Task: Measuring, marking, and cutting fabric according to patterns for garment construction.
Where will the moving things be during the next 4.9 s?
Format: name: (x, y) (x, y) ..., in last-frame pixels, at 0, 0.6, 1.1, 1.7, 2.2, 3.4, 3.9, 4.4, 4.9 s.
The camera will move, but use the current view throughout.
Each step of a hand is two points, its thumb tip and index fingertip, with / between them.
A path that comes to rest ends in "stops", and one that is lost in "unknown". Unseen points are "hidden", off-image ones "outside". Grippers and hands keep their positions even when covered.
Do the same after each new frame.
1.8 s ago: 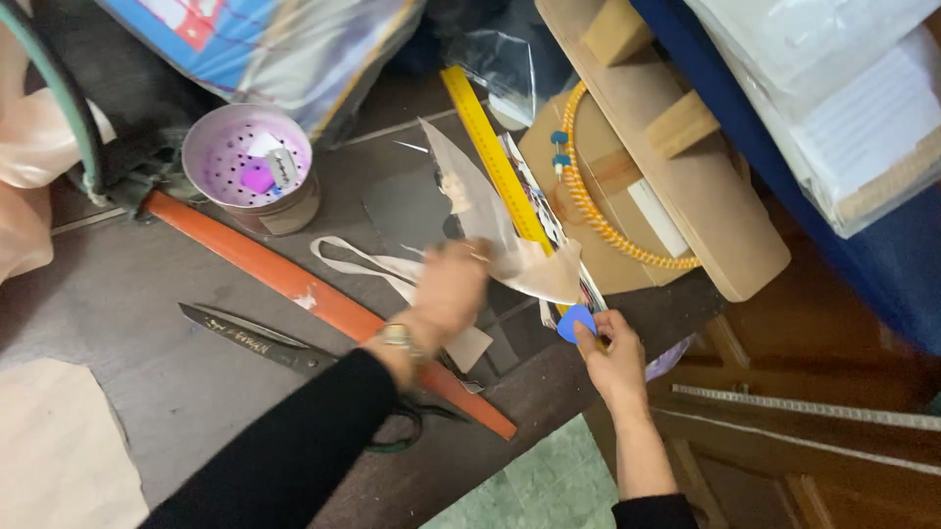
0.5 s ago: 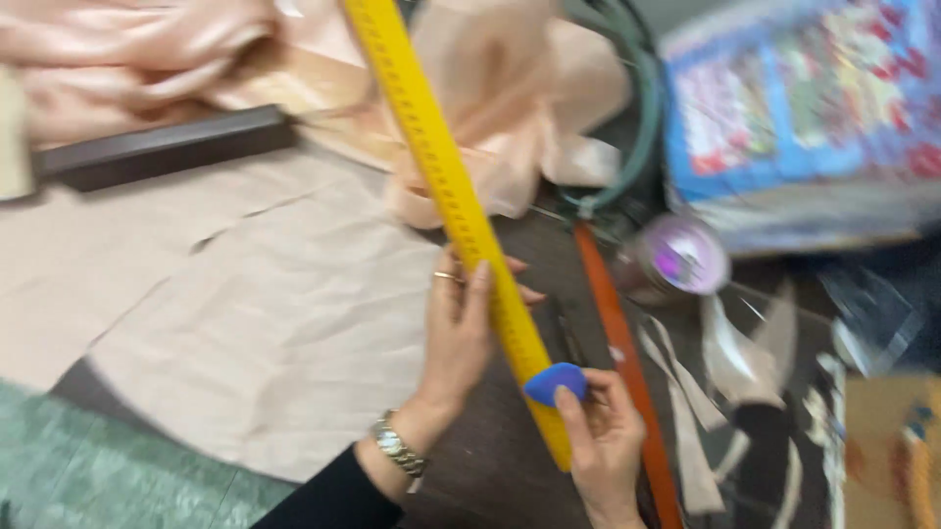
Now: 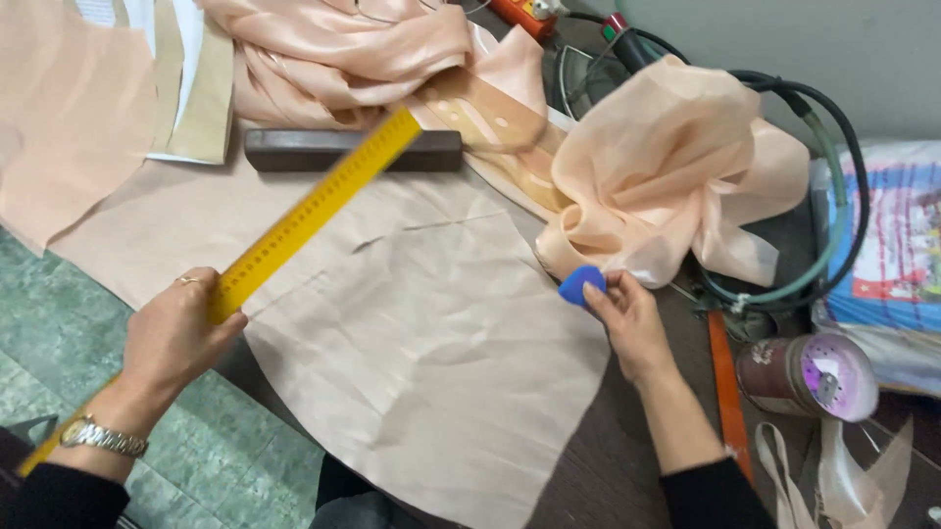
yellow ruler: (235, 287) (293, 204) (291, 205) (335, 161) (272, 212) stops
blue tailor's chalk: (582, 285) (539, 206) (555, 202) (499, 233) (502, 249) (473, 188) (294, 93) (260, 91) (315, 117)
brown and white slashed paper pattern: (184, 81) (184, 81) (184, 81) (184, 81) (144, 7) (322, 41) stops
sheer peach fabric piece: (66, 118) (66, 118) (66, 118) (66, 118) (66, 118) (54, 90) (93, 97) (236, 144) (213, 186)
beige fabric remnant: (176, 228) (301, 292) (286, 262) (276, 237) stops
left hand: (245, 317)/(218, 306) (277, 216)/(286, 187) (281, 211)/(283, 186) (301, 169)/(288, 122) (135, 97)/(144, 42) (159, 123)/(153, 60) (111, 61)/(128, 47) (129, 91)/(101, 56) outside
right hand: (588, 288)/(593, 284) (541, 206)/(547, 207) (558, 200)/(566, 202) (504, 228)/(507, 228) (508, 247)/(514, 246) (479, 189)/(470, 186) (299, 92)/(294, 93) (264, 85)/(258, 97) (315, 114)/(316, 119)

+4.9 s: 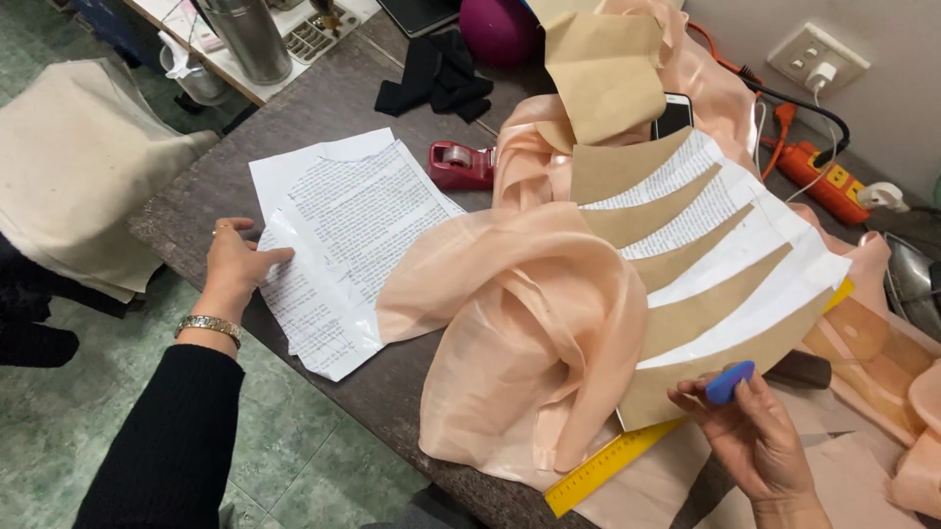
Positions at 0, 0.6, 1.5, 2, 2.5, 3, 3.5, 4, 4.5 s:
blue tailor's chalk: (729, 382) (739, 396) (721, 406) (752, 407) outside outside outside outside outside
large printed paper bodice pattern: (357, 253) (215, 128) (455, 270) stops
curved printed paper sleeve pattern: hidden (353, 292) (323, 279) (234, 117) (554, 409) outside outside outside outside
left hand: (290, 252)/(251, 229) (124, 190)/(117, 191) (313, 244)/(290, 229) (105, 128)/(142, 154) unknown
right hand: (739, 386)/(724, 380) (750, 397)/(732, 383) (732, 408)/(708, 397) (767, 416)/(750, 393) outside outside outside outside outside

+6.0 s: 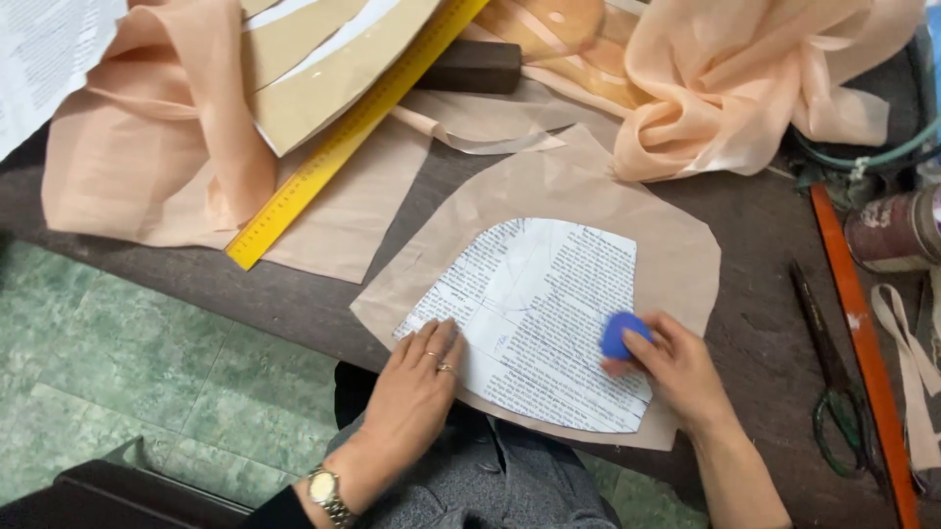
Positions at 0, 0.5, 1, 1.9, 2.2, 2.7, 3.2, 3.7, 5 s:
yellow ruler: (370, 115) (370, 115) (370, 115) (370, 115) (370, 115) (391, 89) (369, 152) (400, 303) (354, 402)
blue tailor's chalk: (625, 335) (395, 298) (394, 298) (646, 269) (636, 260) (567, 247) (577, 194) (553, 195) (506, 152)
curved printed paper sleeve pattern: (532, 320) (534, 312) (534, 312) (500, 267) outside (342, 33) stops
left hand: (437, 382)/(461, 337) (403, 381)/(389, 333) (399, 378)/(393, 335) (366, 225)/(371, 221) (121, 41)/(116, 51) (309, 194)/(306, 158) (310, 235)/(310, 176) (325, 351)/(337, 296) (398, 369)/(385, 331)
right hand: (620, 336)/(615, 331) (401, 300)/(395, 293) (402, 294)/(405, 292) (639, 273)/(637, 269) (632, 263)/(635, 264) (562, 250)/(568, 255) (567, 196)/(578, 194) (544, 201)/(555, 195) (499, 159)/(510, 151)

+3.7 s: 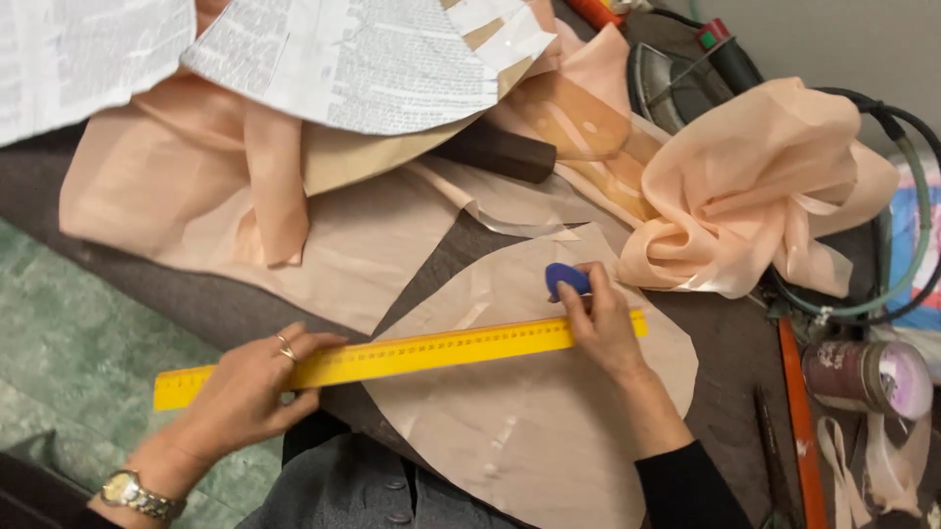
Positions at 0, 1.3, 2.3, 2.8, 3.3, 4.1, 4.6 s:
yellow ruler: (404, 356) (333, 448) (331, 456) (327, 461) (325, 464) (321, 470) (318, 469)
blue tailor's chalk: (566, 281) (530, 232) (391, 354) (391, 356) (407, 339) (451, 295) (470, 279)
left hand: (321, 394)/(344, 340) (386, 420)/(379, 378) (386, 417)/(383, 383) stops
right hand: (558, 285)/(567, 281) (523, 238)/(533, 231) (398, 353)/(395, 345) (396, 353)/(401, 346) (414, 337)/(411, 334) (463, 289)/(463, 291) (489, 262)/(486, 274)

